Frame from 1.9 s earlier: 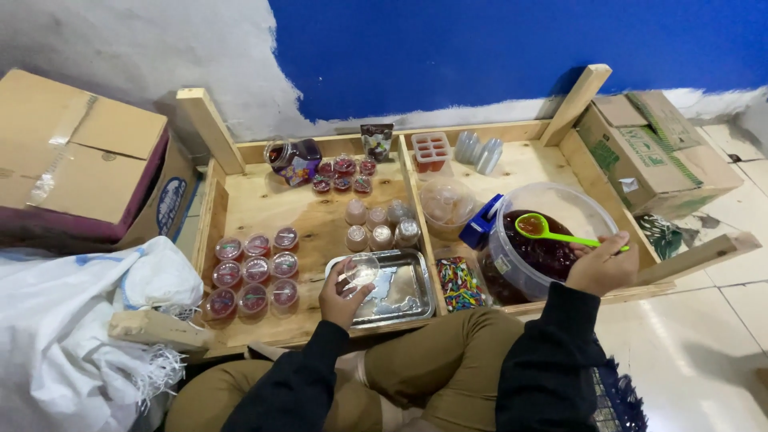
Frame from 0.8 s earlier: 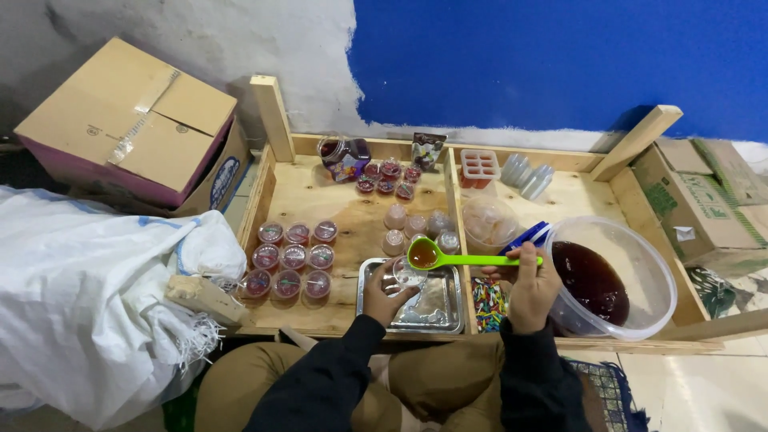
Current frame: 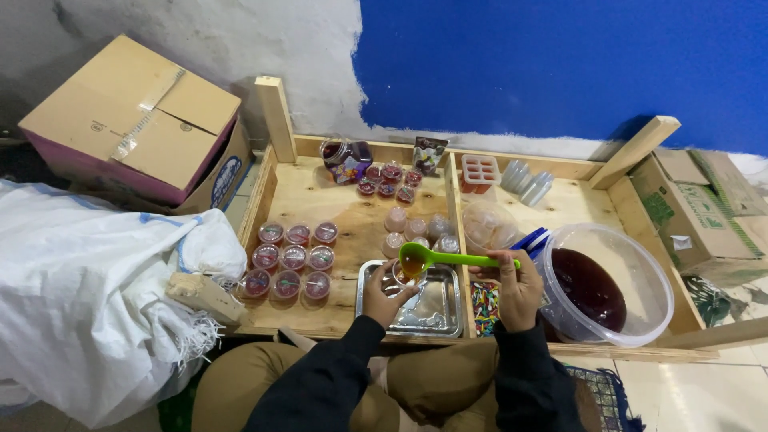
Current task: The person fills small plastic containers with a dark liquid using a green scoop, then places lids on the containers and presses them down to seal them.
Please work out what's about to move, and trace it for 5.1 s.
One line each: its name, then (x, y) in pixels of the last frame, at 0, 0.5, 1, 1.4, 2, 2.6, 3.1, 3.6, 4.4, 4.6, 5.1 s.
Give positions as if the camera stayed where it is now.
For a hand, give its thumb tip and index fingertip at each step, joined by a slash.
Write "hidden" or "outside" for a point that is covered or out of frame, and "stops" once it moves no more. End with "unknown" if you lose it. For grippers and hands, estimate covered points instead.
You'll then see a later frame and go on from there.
green plastic scoop: (451, 258) (447, 254) (483, 245) (610, 252) (592, 286) (607, 283) (624, 272) (542, 258) (448, 265) (448, 264) (447, 259)
right hand: (511, 251)/(491, 255) (508, 256)/(486, 256) (561, 250)/(536, 252) (672, 279)/(648, 270) (616, 270)/(607, 273) (676, 294)/(657, 292) (703, 291)/(675, 288) (622, 268)/(588, 268) (511, 270)/(486, 273) (509, 272)/(484, 274) (513, 284)/(487, 282)

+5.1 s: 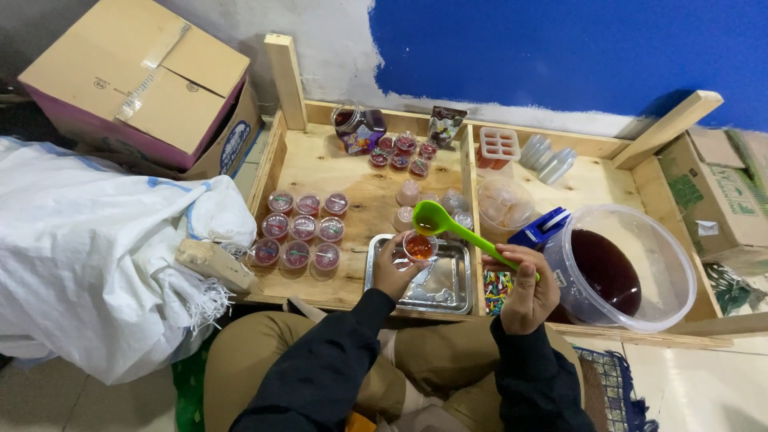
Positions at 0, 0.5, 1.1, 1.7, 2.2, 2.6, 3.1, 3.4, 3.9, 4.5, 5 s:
green plastic scoop: (466, 234) (470, 237) (639, 239) (611, 271) (620, 265) (644, 254) (551, 236) (491, 237) (462, 237) (450, 231) (478, 217)
right hand: (535, 263)/(506, 260) (530, 249)/(503, 251) (679, 258)/(663, 255) (650, 256)/(634, 262) (694, 275)/(672, 269) (723, 280)/(693, 272) (651, 259)/(616, 252) (575, 246)/(544, 245) (534, 248)/(505, 248) (528, 261)/(499, 258) (533, 218)/(506, 222)

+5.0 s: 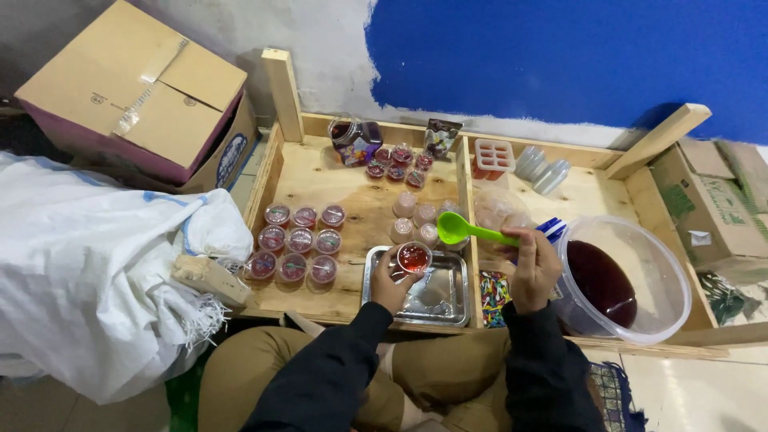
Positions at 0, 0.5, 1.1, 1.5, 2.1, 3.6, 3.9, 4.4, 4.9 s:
green plastic scoop: (475, 230) (441, 271) (412, 300) stops
small clear plastic cup: (412, 259) (411, 259) (412, 265) (411, 277) (407, 276) hidden (408, 273) stops
clear round plastic lid: hidden hidden hidden hidden hidden (493, 202) (458, 203) (405, 251) (408, 267)
left hand: (423, 276)/(402, 246) (423, 269)/(403, 241) (425, 267)/(406, 241) (422, 280)/(407, 255) (406, 278)/(398, 247) (481, 192)/(483, 191) (451, 198)/(445, 195) (395, 258)/(390, 250) (399, 267)/(393, 262)
right hand: (530, 233)/(504, 235) (464, 230)/(461, 238) (429, 239)/(428, 245) (417, 255)/(419, 262) (429, 266)/(441, 268) (508, 206)/(512, 207) (474, 210)/(476, 203) (414, 249)/(419, 241) (414, 262)/(419, 259)

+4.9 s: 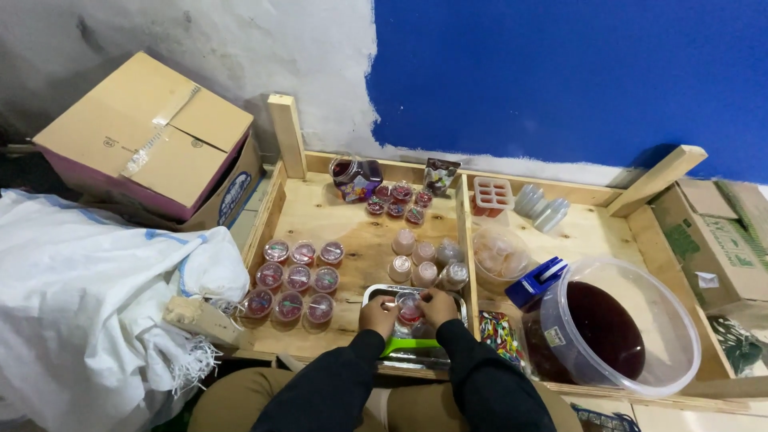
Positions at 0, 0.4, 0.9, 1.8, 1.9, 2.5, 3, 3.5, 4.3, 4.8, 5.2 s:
small clear plastic cup: (409, 312) (409, 312) (411, 313) (413, 303) (414, 297) (414, 296) (420, 295) (424, 295) (427, 308) stops
clear round plastic lid: (409, 306) (410, 304) (411, 308) (414, 298) (415, 292) (417, 294) (422, 291) (424, 291) (428, 306) stops
left hand: (399, 306)/(394, 301) (404, 310)/(397, 307) (401, 313)/(398, 309) (405, 298)/(400, 294) (407, 291)/(403, 290) (405, 291)/(401, 290) (411, 287)/(406, 287) (413, 286)/(407, 286) (419, 296)/(412, 292) (415, 295)/(410, 295) (414, 292)/(410, 295)
right hand: (415, 301)/(420, 297) (420, 300)/(422, 298) (422, 305)/(424, 301) (420, 302)/(420, 293) (420, 298)/(422, 290) (427, 287)/(425, 291) (431, 273)/(425, 293) (434, 271)/(428, 288) (432, 278)/(416, 293) (427, 283)/(415, 291) (424, 285)/(415, 296)

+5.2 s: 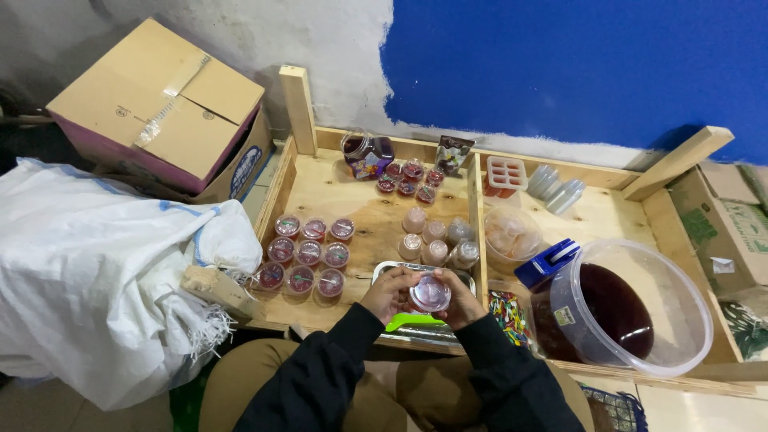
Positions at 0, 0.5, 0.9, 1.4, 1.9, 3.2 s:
small clear plastic cup: (430, 294) (428, 303) (428, 285) (434, 280) (435, 276) (427, 265)
clear round plastic lid: (430, 293) (428, 301) (428, 283) (434, 276) (435, 272) (427, 262)
left hand: (420, 275)/(416, 279) (424, 280)/(421, 283) (420, 266)/(417, 274) (428, 276)/(424, 268) (439, 287)/(429, 261) (413, 261)/(414, 254)
right hand: (431, 269)/(421, 279) (425, 280)/(420, 290) (432, 265)/(429, 278) (441, 257)/(436, 272) (442, 255)/(440, 268) (435, 260)/(423, 278)

